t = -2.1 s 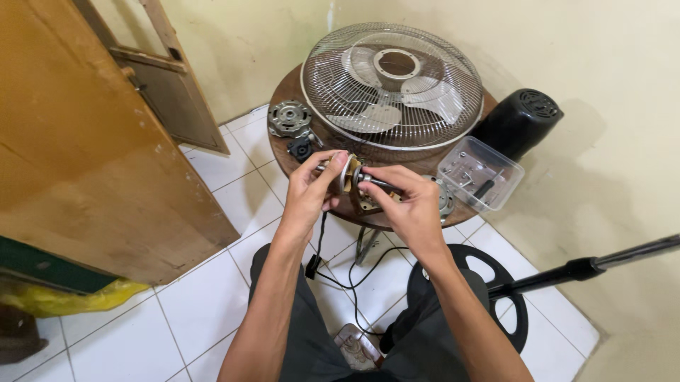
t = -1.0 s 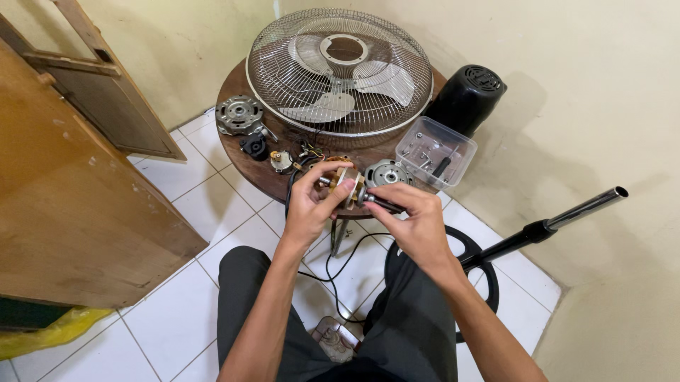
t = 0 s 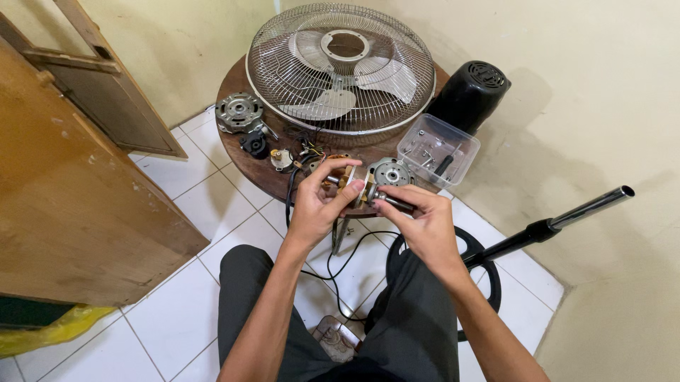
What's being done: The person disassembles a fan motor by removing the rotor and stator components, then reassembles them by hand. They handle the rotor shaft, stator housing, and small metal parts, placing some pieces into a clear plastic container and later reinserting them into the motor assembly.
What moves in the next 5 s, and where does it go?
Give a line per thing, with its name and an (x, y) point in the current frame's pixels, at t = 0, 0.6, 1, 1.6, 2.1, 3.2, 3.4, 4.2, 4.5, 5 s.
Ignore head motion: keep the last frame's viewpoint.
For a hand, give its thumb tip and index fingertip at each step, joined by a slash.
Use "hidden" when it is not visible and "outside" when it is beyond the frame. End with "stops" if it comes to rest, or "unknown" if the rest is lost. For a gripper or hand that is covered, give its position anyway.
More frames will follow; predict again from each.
metal motor rotor with shaft: (357, 187) (361, 191) (371, 192) (352, 195) (362, 186) (357, 188) (357, 186) (353, 191) stops
left hand: (360, 186)/(359, 165) (357, 179)/(362, 170) (370, 195)/(371, 170) (345, 177)/(357, 181) (359, 186)/(361, 163) (350, 187)/(353, 164) (351, 190)/(353, 164) (346, 191)/(348, 168) (341, 185)/(348, 170) (341, 192)/(344, 173)
right hand: (378, 207)/(378, 189) (382, 210)/(384, 186) (393, 204)/(386, 194) (372, 212)/(374, 191) (391, 196)/(383, 190) (381, 203)/(376, 191) (383, 200)/(377, 188) (373, 205)/(371, 190) (372, 210)/(373, 192) (369, 215)/(372, 196)

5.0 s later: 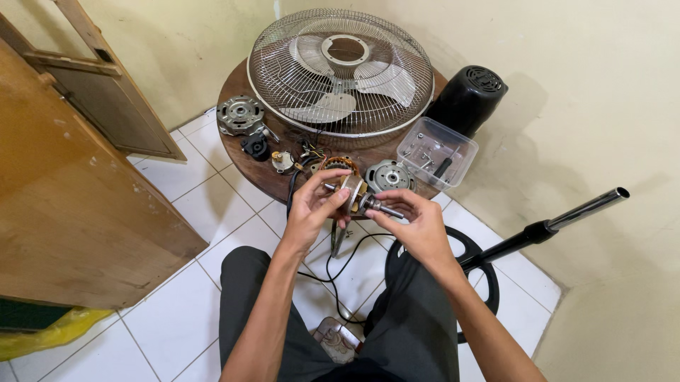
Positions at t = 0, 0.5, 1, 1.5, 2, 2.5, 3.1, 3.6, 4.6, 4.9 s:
right hand: (372, 216)/(375, 197) (377, 210)/(370, 201) (373, 211)/(376, 189) (377, 207)/(374, 193) (371, 213)/(375, 187) (377, 212)/(378, 196) (354, 222)/(369, 175) (375, 200)/(364, 222) (379, 208)/(361, 223) (375, 209)/(364, 219)

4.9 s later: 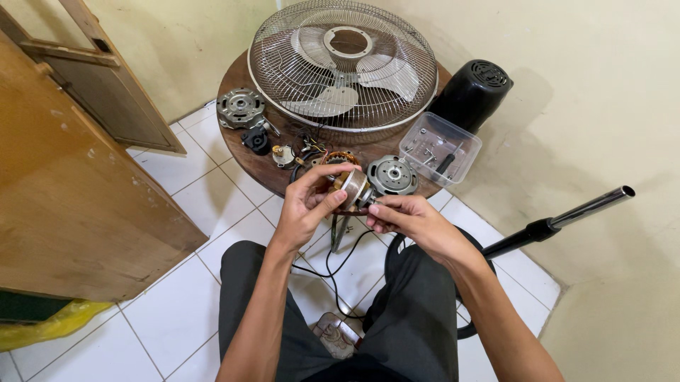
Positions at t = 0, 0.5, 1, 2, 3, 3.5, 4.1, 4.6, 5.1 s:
metal motor rotor with shaft: (353, 188) (345, 181) (346, 184) (344, 182) (337, 179) (337, 180) (333, 179) (338, 173) (338, 174)
left hand: (344, 193)/(349, 168) (337, 175)/(341, 158) (337, 185)/(343, 162) (335, 183)/(339, 160) (328, 172)/(333, 156) (327, 173)/(332, 157) (322, 172)/(328, 157) (344, 176)/(340, 154) (333, 170)/(332, 150)
right hand: (375, 206)/(364, 217) (370, 203)/(372, 182) (380, 202)/(364, 222) (376, 195)/(364, 192) (371, 205)/(372, 187) (370, 204)/(375, 175) (371, 209)/(374, 176) (385, 200)/(380, 186) (380, 202)/(377, 183)

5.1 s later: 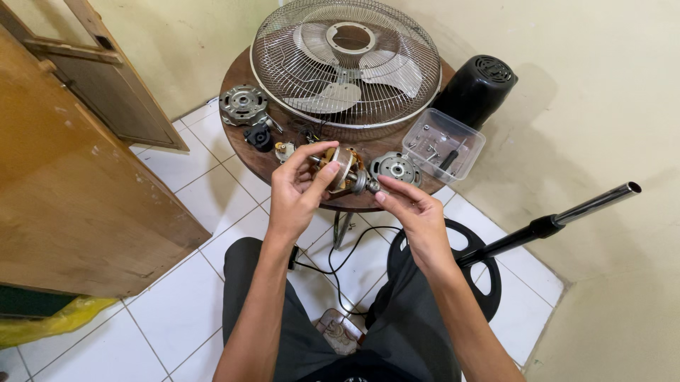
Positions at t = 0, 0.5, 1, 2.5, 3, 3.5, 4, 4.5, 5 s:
metal motor rotor with shaft: (340, 170) (337, 175) (368, 189) (387, 198) (381, 206) (387, 218) (388, 214) (385, 212) (383, 210)
left hand: (334, 166)/(334, 146) (324, 170)/(329, 152) (364, 197)/(363, 167) (367, 194)/(374, 168) (372, 198)/(368, 184) (372, 216)/(379, 199) (371, 213)/(371, 196) (370, 211)/(372, 187) (372, 203)/(356, 208)
right hand: (382, 198)/(379, 179) (378, 198)/(376, 179) (395, 192)/(377, 172) (398, 207)/(391, 182) (394, 211)/(381, 196) (410, 217)/(382, 211) (409, 220)/(383, 205) (399, 222)/(386, 198) (387, 228)/(390, 193)

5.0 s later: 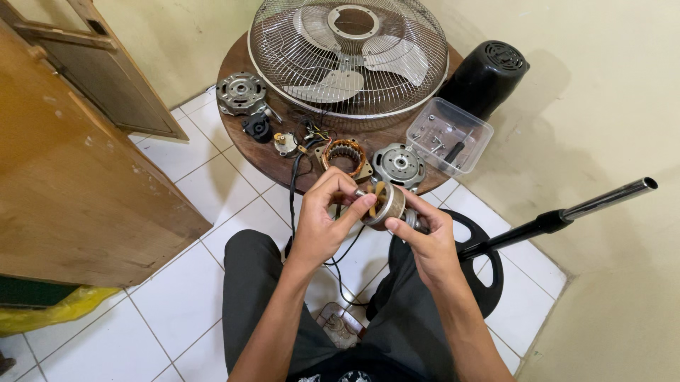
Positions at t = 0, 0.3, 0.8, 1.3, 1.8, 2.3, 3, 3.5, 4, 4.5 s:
left hand: (373, 199)/(357, 204) (361, 200)/(371, 179) (370, 213)/(384, 194) (376, 204)/(357, 209) (381, 211)/(388, 184) (359, 189)/(364, 179) (368, 200)/(367, 195) (363, 205)/(372, 189) (370, 197)/(375, 186) (369, 204)/(371, 190)
right hand: (389, 224)/(392, 188) (397, 218)/(396, 188) (408, 215)/(383, 201) (400, 213)/(382, 194) (414, 204)/(390, 195) (408, 203)/(385, 199) (402, 202)/(377, 196) (401, 203)/(377, 199) (405, 202)/(379, 199) (405, 208)/(378, 204)

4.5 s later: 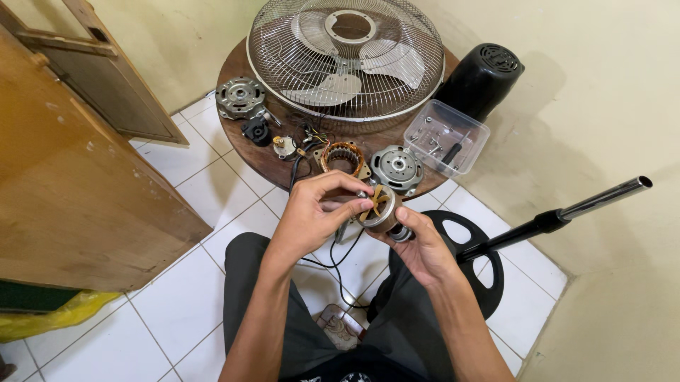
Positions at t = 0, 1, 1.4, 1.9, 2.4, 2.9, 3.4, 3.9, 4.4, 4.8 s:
metal motor rotor with shaft: (380, 209) (393, 199) (394, 196) (387, 194) (357, 180) (349, 182) stops
left hand: (367, 206)/(368, 191) (373, 196)/(370, 191) (376, 190)/(371, 198) (382, 209)/(358, 161) (340, 177)/(350, 158) (328, 176)/(339, 161) (331, 179)/(338, 164) (329, 174)/(336, 166) (334, 174)/(342, 168) (334, 171)/(342, 169)
right hand: (403, 209)/(377, 206) (409, 209)/(394, 189) (399, 211)/(397, 185) (400, 207)/(390, 189) (390, 192)/(371, 188) (363, 201)/(367, 184) (357, 190)/(366, 180) (354, 194)/(364, 178) (359, 195)/(366, 180) (358, 202)/(361, 185)

